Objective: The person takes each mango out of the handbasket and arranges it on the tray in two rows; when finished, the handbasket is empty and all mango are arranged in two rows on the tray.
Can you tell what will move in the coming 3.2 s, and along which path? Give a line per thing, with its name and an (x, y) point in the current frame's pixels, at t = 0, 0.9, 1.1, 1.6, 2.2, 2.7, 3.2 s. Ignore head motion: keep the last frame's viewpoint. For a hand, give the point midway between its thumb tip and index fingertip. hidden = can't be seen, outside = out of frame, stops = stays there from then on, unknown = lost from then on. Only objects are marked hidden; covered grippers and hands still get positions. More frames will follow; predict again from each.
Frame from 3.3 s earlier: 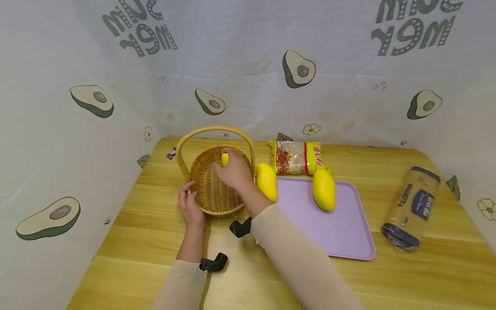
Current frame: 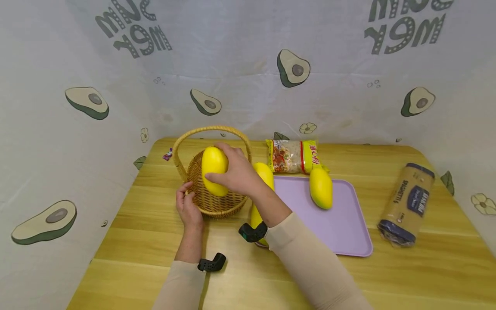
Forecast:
yellow mango: (215, 171) (278, 214) (292, 212) (318, 222) (327, 228) stops
right hand: (219, 160) (281, 205) (298, 203) (325, 209) (337, 216) stops

